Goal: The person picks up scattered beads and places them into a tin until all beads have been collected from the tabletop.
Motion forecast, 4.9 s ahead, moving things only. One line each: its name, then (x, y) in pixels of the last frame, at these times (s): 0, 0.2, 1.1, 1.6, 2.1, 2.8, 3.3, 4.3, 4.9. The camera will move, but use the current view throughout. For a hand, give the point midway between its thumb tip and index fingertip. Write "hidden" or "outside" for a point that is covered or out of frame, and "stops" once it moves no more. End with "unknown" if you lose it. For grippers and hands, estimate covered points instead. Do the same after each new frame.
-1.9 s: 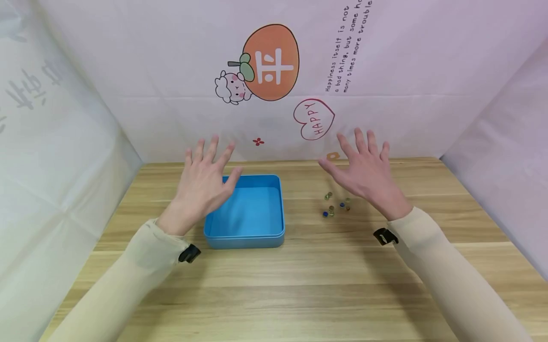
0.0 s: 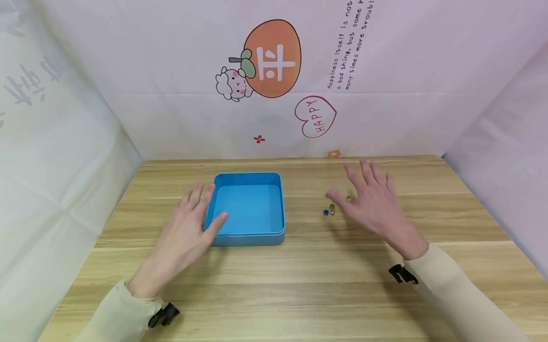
left hand: (225, 199) (224, 206) (218, 224) stops
right hand: (343, 178) (344, 180) (353, 196) (361, 200) (360, 201) (356, 204) stops

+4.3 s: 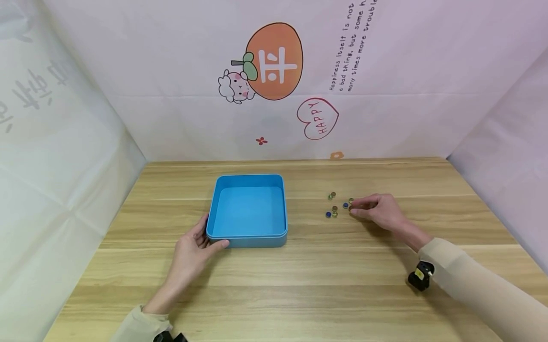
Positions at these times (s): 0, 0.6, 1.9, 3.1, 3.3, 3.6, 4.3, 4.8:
brown glass bead: (350, 209) (350, 209) (320, 193) (253, 189) (243, 192) (239, 192) (238, 198) (238, 200)
right hand: (356, 208) (356, 208) (327, 194) (261, 190) (253, 192) (249, 193) (248, 199) (248, 200)

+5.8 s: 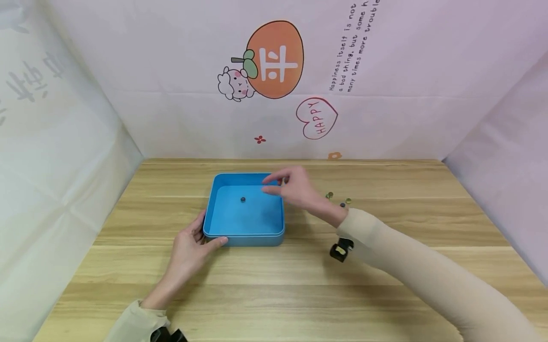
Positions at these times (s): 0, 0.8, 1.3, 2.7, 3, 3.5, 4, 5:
yellow-green glass bead: (348, 200) (348, 200) (348, 200) (348, 201) (349, 202) (342, 195) (311, 188) (250, 195)
right hand: (269, 187) (339, 198) (356, 198) (355, 201) (355, 201) (346, 195) (316, 191) (255, 196)

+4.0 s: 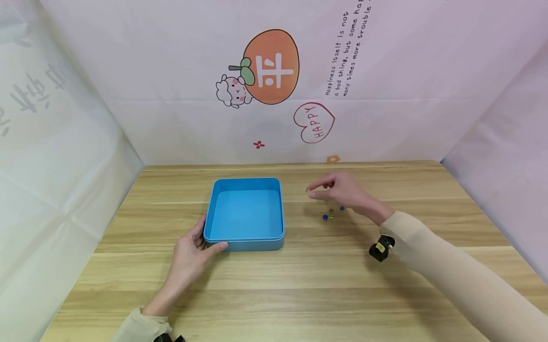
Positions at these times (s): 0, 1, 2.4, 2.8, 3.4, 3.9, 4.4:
yellow-green glass bead: (307, 191) (247, 199) (246, 208) stops
right hand: (314, 194) (254, 200) (298, 199) (325, 201) (349, 204) stops

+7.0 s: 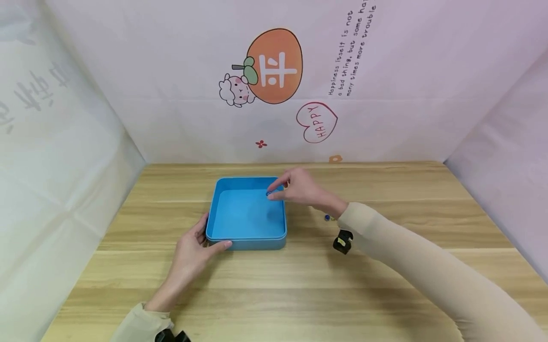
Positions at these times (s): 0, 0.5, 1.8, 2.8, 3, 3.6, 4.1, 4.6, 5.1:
blue glass bead: (267, 194) (248, 199) (281, 233) stops
right hand: (273, 196) (254, 201) (254, 198) (340, 200) (343, 205) (343, 218) stops

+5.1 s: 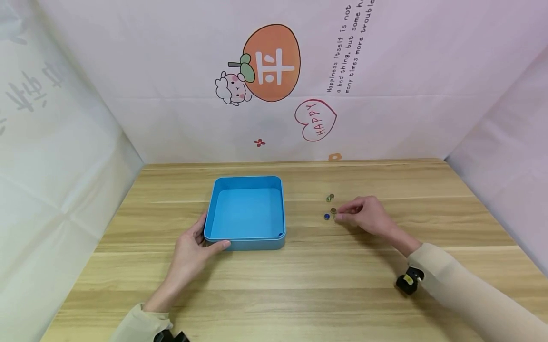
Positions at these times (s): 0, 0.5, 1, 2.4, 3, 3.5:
yellow-green glass bead: (336, 215) (333, 207) (326, 199) (257, 194) (241, 200) (238, 204)
right hand: (342, 216) (340, 208) (332, 200) (264, 195) (247, 201) (243, 204)

